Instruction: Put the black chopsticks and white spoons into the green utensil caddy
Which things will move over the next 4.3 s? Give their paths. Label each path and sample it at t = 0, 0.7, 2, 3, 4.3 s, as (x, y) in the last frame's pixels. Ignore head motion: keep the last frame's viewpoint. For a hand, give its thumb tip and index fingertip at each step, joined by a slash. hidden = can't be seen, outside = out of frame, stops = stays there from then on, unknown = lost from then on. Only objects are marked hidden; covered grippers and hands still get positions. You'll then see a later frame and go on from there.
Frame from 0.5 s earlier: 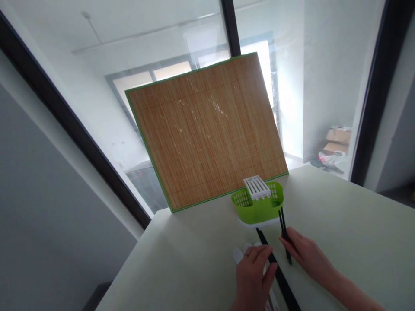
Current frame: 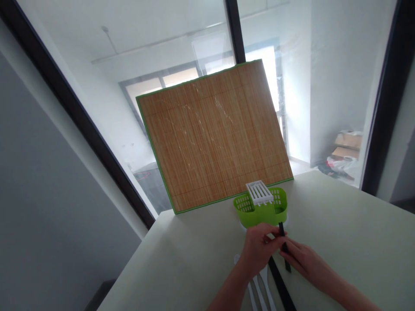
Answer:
pair of black chopsticks: (285, 247) (235, 185) (247, 195) stops
pair of black chopsticks: hidden (278, 274) (278, 274) (298, 276) (267, 233)
left hand: (285, 240)/(289, 235) (231, 173)/(230, 172) (217, 230)/(217, 226) (221, 237)/(222, 232) (265, 224)/(266, 220)
right hand: (283, 253)/(276, 248) (281, 253)/(279, 256) (286, 273)/(284, 267) (285, 256)/(281, 253) (278, 253)/(278, 253)

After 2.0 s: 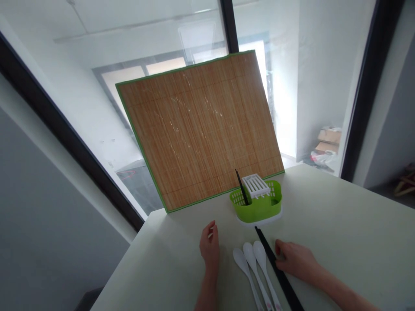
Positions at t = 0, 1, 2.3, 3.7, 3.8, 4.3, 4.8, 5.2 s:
pair of black chopsticks: (280, 270) (296, 263) (270, 225) (240, 190) stops
pair of black chopsticks: (277, 270) (277, 270) (277, 270) (277, 270) (277, 270) (279, 255) (286, 248) (272, 241)
left hand: (215, 226)/(214, 222) (218, 233)/(219, 228) (266, 216)/(266, 212) (233, 186)/(231, 186) (227, 192)/(226, 192) (221, 230)/(221, 225) (234, 231)/(235, 226) (270, 241)/(270, 231)
right hand: (283, 261)/(280, 256) (281, 245)/(277, 243) (277, 243)/(276, 243) (274, 255)/(270, 252) (276, 260)/(270, 252) (289, 258)/(278, 255) (292, 249)/(285, 250) (273, 248)/(269, 250)

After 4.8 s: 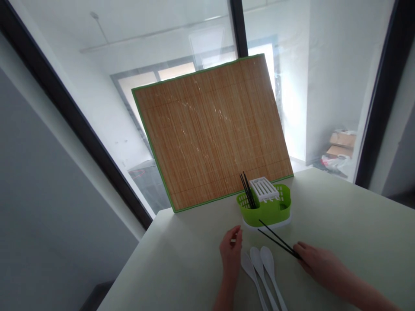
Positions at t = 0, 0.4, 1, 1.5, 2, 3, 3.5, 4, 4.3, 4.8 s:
pair of black chopsticks: (295, 254) (280, 246) (286, 254) (252, 210) (240, 186) (246, 191) hidden hidden hidden hidden
white plastic spoon: (272, 277) (272, 277) (272, 277) (272, 277) (272, 277) (272, 277) (272, 277) (272, 277) (277, 284) (274, 254)
left hand: (241, 233)/(241, 228) (278, 246)/(278, 235) (285, 254)/(289, 249) (252, 211)/(253, 207) (239, 181)/(236, 181) (245, 191)/(243, 191) (239, 189)/(236, 188) (229, 235)/(226, 228) (233, 238)/(231, 230) (247, 238)/(246, 232)
right hand: (301, 256)/(294, 256) (282, 253)/(277, 255) (287, 268)/(281, 267) (293, 267)/(286, 257) (289, 262)/(283, 258) (287, 262)/(283, 263) (286, 264)/(281, 266) (279, 255)/(274, 249) (268, 250)/(268, 249) (271, 227)/(270, 228)

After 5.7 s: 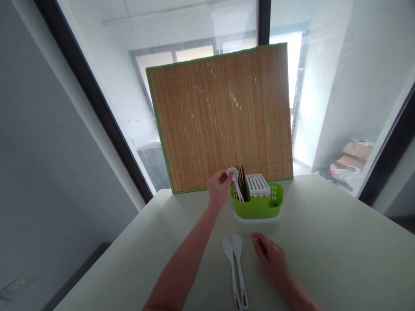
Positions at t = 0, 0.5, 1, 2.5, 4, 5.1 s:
white plastic spoon: (240, 268) (240, 268) (240, 268) (248, 241) (237, 190) hidden
white plastic spoon: (233, 270) (233, 270) (233, 270) (233, 270) (233, 270) (250, 257)
left hand: (233, 175)/(233, 176) (233, 181)/(231, 181) (233, 188)/(231, 186) (239, 230)/(239, 223) (233, 187)/(232, 185) (242, 231)/(243, 230)
right hand: (257, 244)/(253, 239) (256, 244)/(250, 241) (255, 246)/(249, 243) (250, 224)/(250, 226) (254, 243)/(250, 242) (247, 247)/(248, 255)

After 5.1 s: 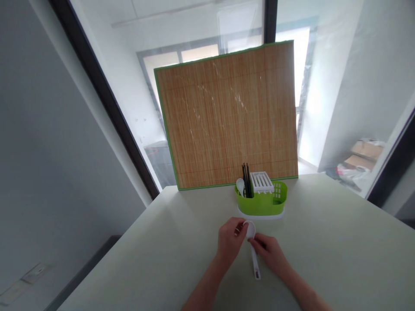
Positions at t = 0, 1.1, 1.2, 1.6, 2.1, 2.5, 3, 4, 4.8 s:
green utensil caddy: (261, 198) (261, 198) (261, 198) (261, 198) (261, 198) (261, 198) (262, 196) (322, 177) (322, 176)
white plastic spoon: (253, 248) (243, 179) (244, 181) (242, 186) (241, 186) (241, 186) (241, 186) hidden hidden
left hand: (245, 225)/(247, 224) (236, 171)/(236, 169) (237, 172)/(238, 172) (237, 182)/(236, 182) (231, 193)/(227, 187) (225, 218)/(222, 210) (226, 219)/(223, 211) (228, 217)/(224, 211) (228, 216)/(224, 211)
right hand: (250, 240)/(251, 248) (255, 241)/(252, 241) (255, 241)/(251, 241) (254, 241)/(250, 240) (263, 232)/(261, 226) (256, 193)/(269, 179) (261, 187)/(270, 177) (326, 165)/(339, 159) (327, 166)/(342, 158)

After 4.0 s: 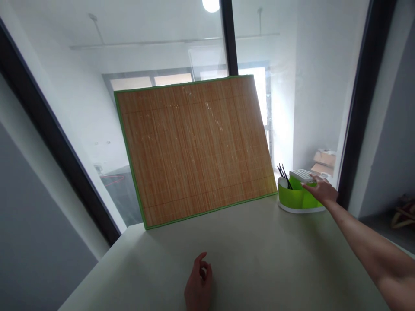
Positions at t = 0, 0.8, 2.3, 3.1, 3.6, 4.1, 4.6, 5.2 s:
green utensil caddy: (301, 194) (300, 193) (303, 193) (303, 192) (302, 192) (283, 202) (257, 238) (251, 247)
left hand: (210, 265)/(204, 255) (210, 264)/(205, 255) (217, 268)/(218, 263) (296, 201)/(292, 189) (294, 198)/(291, 193) (270, 210)/(267, 205) (238, 253)/(234, 247) (222, 236)/(213, 223)
right hand: (301, 182)/(311, 174) (303, 183)/(313, 174) (248, 304)/(251, 304) unknown

